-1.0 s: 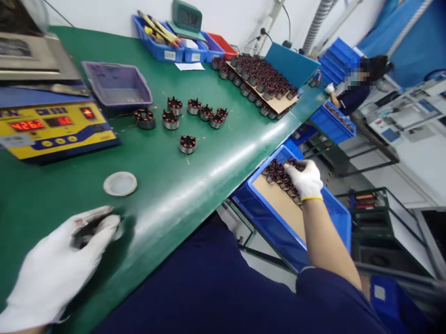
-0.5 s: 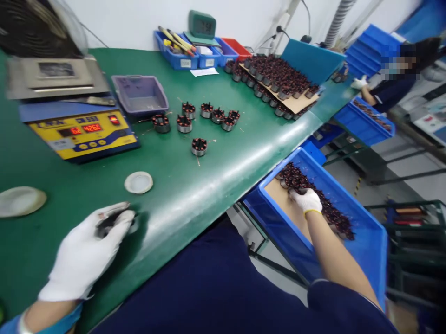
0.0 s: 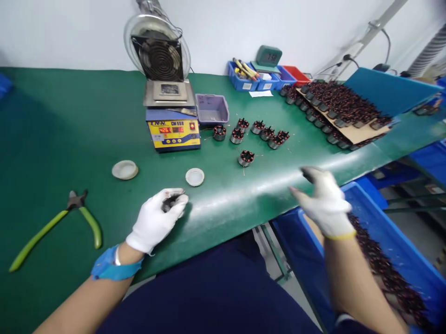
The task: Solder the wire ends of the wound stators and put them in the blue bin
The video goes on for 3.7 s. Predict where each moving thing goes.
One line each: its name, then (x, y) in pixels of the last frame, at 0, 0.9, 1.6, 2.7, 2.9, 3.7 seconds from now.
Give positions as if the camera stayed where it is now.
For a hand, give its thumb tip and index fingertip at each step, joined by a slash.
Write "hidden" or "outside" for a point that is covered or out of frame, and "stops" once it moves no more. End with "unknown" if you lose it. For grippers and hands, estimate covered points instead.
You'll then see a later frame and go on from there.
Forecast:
copper-wound stator: (246, 159) (186, 205) hidden hidden (192, 187) (214, 192)
left hand: (186, 199)/(181, 194) (173, 182)/(194, 198) unknown
right hand: (294, 187)/(305, 169) (198, 213)/(199, 188) unknown

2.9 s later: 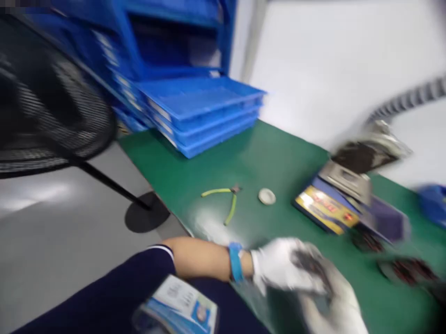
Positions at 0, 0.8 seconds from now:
copper-wound stator: (310, 265) (334, 304)
left hand: (333, 303)/(322, 285) (309, 271)/(283, 264)
right hand: (302, 278)/(311, 256) (334, 307)/(357, 293)

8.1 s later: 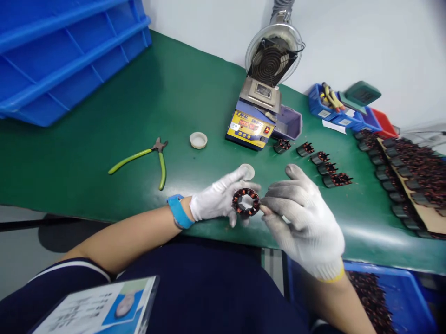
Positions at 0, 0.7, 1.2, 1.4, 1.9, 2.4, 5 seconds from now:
copper-wound stator: (246, 202) (255, 215) (271, 208) (267, 209) (271, 203) (265, 176) (342, 153)
right hand: (266, 210)/(263, 208) (245, 224)/(253, 194) (260, 215)/(273, 193) (257, 216)/(270, 193) (260, 209)/(272, 190) (261, 186)/(262, 166) (345, 153)/(357, 140)

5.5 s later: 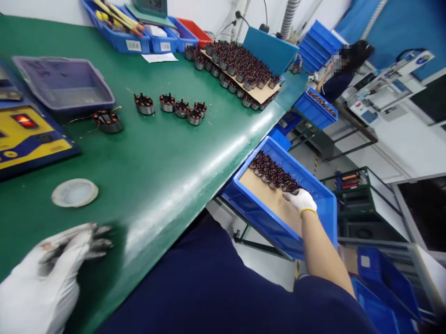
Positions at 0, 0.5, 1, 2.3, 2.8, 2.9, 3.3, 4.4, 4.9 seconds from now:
copper-wound stator: (108, 121) (108, 121) (116, 131) (34, 286) outside outside (17, 301) (117, 181) (121, 166)
right hand: (283, 193)/(290, 195) (234, 165)/(241, 151) (119, 141)/(119, 133) (4, 281)/(8, 281) (4, 281)/outside (91, 222)/(74, 226) unknown

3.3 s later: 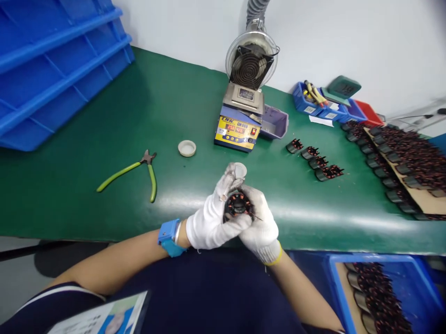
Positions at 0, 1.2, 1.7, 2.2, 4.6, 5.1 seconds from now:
copper-wound stator: (238, 206) (256, 177) (265, 171) (264, 168) (392, 242) outside
left hand: (244, 221)/(238, 170) (218, 161)/(220, 177) (222, 163)/(223, 179) (228, 167)/(226, 182) (238, 197)/(232, 192) unknown

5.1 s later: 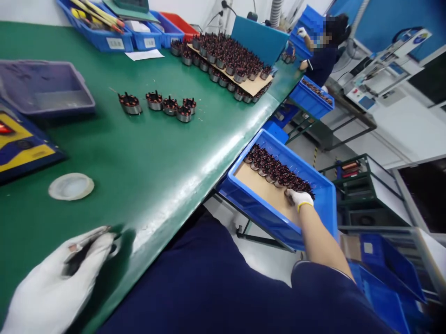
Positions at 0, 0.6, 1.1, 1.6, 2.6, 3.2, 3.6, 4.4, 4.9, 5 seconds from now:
copper-wound stator: (184, 113) (184, 116) (137, 221) (54, 251) (32, 259) (97, 261) (89, 277) (140, 236) (123, 174) (120, 172)
right hand: (286, 189)/(290, 194) (185, 130)/(187, 109) (143, 230)/(141, 219) (79, 245)/(38, 266) outside/(17, 268) (89, 283)/(43, 269) (122, 271)/(72, 261) (136, 261)/(117, 231) (109, 195)/(103, 171) (104, 194)/(105, 171)

